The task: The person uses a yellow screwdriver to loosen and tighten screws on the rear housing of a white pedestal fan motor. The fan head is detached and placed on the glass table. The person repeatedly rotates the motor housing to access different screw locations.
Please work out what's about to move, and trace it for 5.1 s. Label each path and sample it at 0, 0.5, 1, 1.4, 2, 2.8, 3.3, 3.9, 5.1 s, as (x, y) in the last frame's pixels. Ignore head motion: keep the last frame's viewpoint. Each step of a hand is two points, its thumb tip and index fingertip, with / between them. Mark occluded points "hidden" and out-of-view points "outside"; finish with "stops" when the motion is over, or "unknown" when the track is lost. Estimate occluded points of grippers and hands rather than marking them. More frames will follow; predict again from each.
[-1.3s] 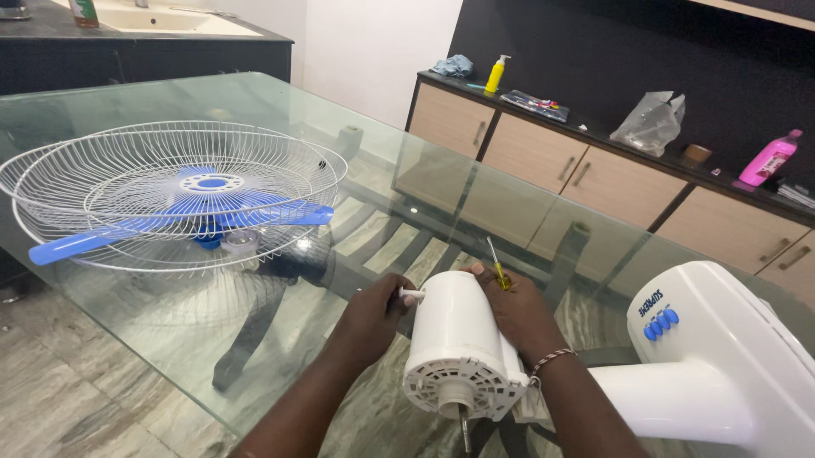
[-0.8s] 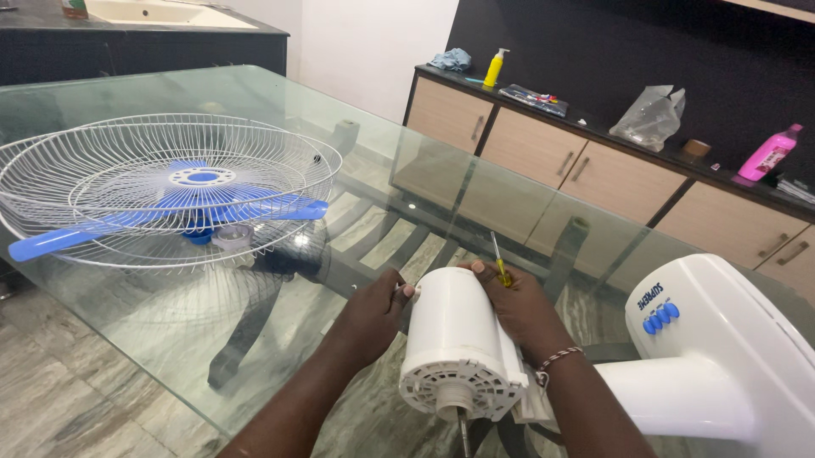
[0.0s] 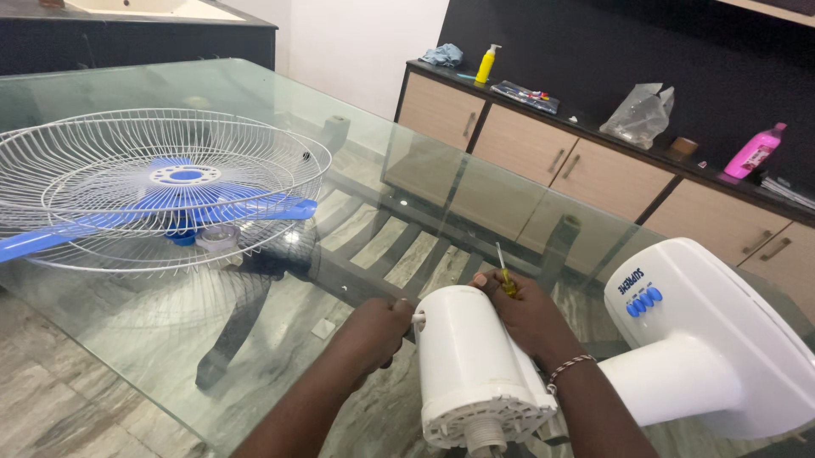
white fan body with motor housing and base: (630, 382) (632, 379) (631, 375) (639, 378) (656, 379) (631, 395) (625, 397) (597, 390) (590, 390)
yellow screwdriver: (507, 279) (523, 277) (513, 279) (512, 287) (555, 363) (517, 331) (511, 324) (438, 361) (440, 357)
small white oscillation knob: (418, 318) (433, 321) (427, 325) (417, 324) (402, 303) hidden hidden hidden hidden
left hand: (407, 299)/(414, 336) (425, 333)/(421, 321) (433, 311)/(418, 333) (405, 337)/(404, 323) (404, 296)/(386, 320) (398, 292)/(385, 285) (445, 396)/(421, 317) (421, 360)/(407, 313) (418, 368)/(401, 326)
right hand: (475, 276)/(470, 295) (492, 278)/(485, 295) (486, 285)/(481, 299) (485, 289)/(490, 305) (522, 344)/(530, 352) (517, 321)/(524, 352) (507, 328)/(514, 323) (430, 377)/(454, 333) (410, 398)/(447, 340)

